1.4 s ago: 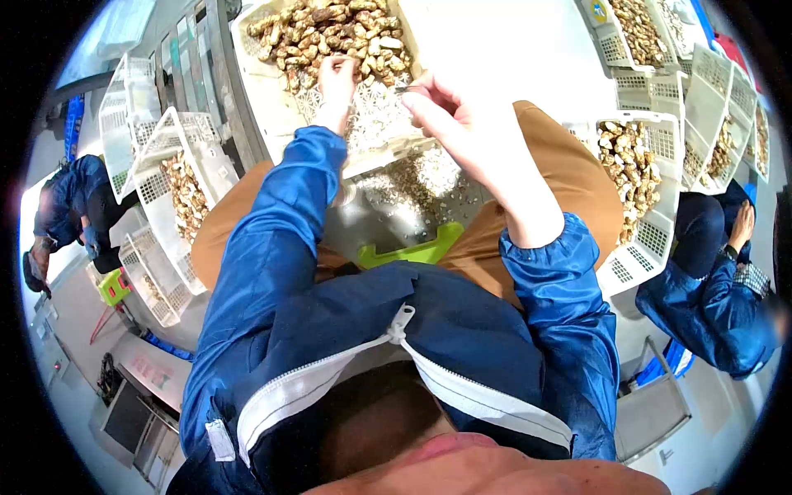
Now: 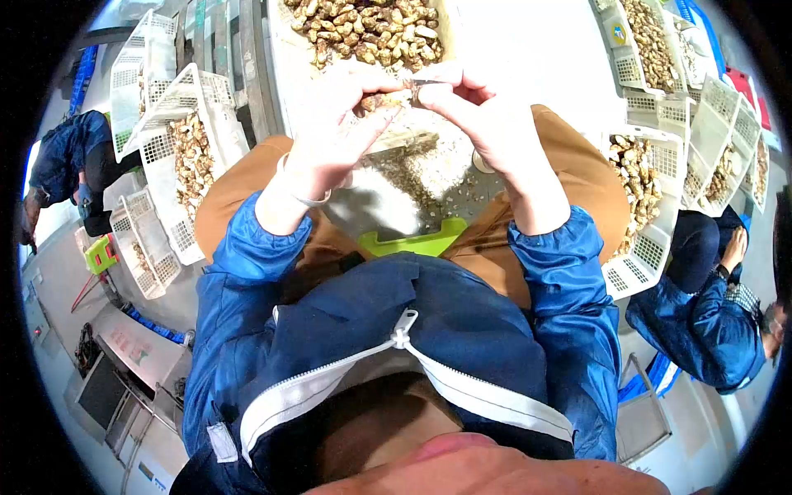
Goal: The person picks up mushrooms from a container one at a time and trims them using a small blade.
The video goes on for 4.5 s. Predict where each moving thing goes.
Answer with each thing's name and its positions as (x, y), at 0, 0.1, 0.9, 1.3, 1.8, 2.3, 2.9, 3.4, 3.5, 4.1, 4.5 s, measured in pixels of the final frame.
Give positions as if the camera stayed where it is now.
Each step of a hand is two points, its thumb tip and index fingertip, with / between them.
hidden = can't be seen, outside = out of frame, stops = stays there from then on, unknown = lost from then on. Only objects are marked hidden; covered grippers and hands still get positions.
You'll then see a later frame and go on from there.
small metal blade: (418, 84) (415, 90) (393, 98) (407, 91) (419, 83) (443, 67) (398, 96) (393, 94) (393, 94) (406, 93) hidden
small brown mushroom: (382, 100) (379, 97) (377, 114) (349, 124) hidden hidden hidden hidden hidden hidden hidden
left hand: (391, 112)/(397, 86) (388, 108)/(392, 84) (373, 89)/(385, 88) (343, 97)/(362, 94) (220, 78)/(215, 59) (371, 6)/outside (376, 116)/(381, 81) (369, 111)/(383, 73) (367, 113)/(382, 77) (377, 110)/(386, 68) (367, 111)/(372, 62)
right hand: (424, 99)/(429, 101) (422, 103)/(424, 102) (408, 105)/(415, 99) (412, 101)/(420, 103) (431, 93)/(444, 95) (455, 78)/(459, 81) (408, 108)/(418, 99) (398, 103)/(406, 100) (404, 103)/(411, 100) stops

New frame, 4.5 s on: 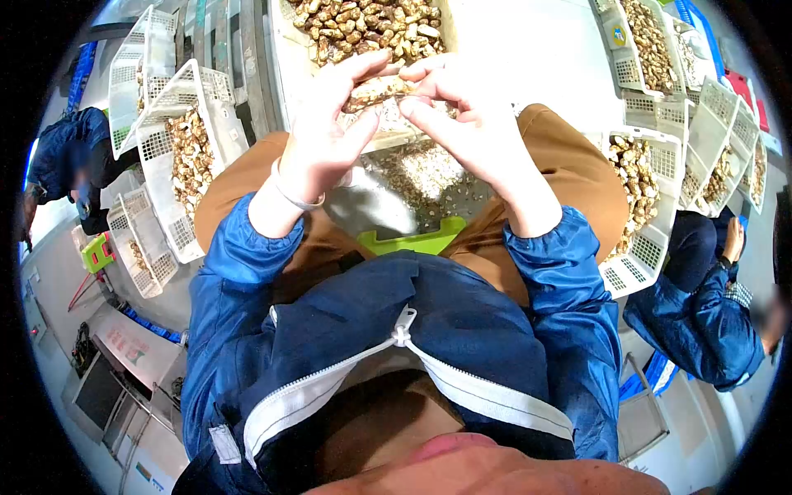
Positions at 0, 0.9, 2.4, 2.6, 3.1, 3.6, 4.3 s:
small metal blade: hidden hidden (433, 89) (442, 88) (438, 83) (395, 97) (415, 80)
pale stubby mushroom: hidden hidden hidden hidden (372, 37) (374, 84) (382, 95)
left hand: (374, 108)/(380, 59) (387, 115)/(387, 81) (352, 40)/(357, 21) (374, 26)/(373, 12) (369, 20)/(377, 17) (375, 96)/(388, 62) (386, 120)/(395, 66)
right hand: (412, 105)/(422, 102) (415, 103)/(423, 100) (438, 98)/(450, 95) (452, 94)/(462, 92) (452, 92)/(454, 91) (409, 111)/(418, 100) (423, 89)/(428, 92)

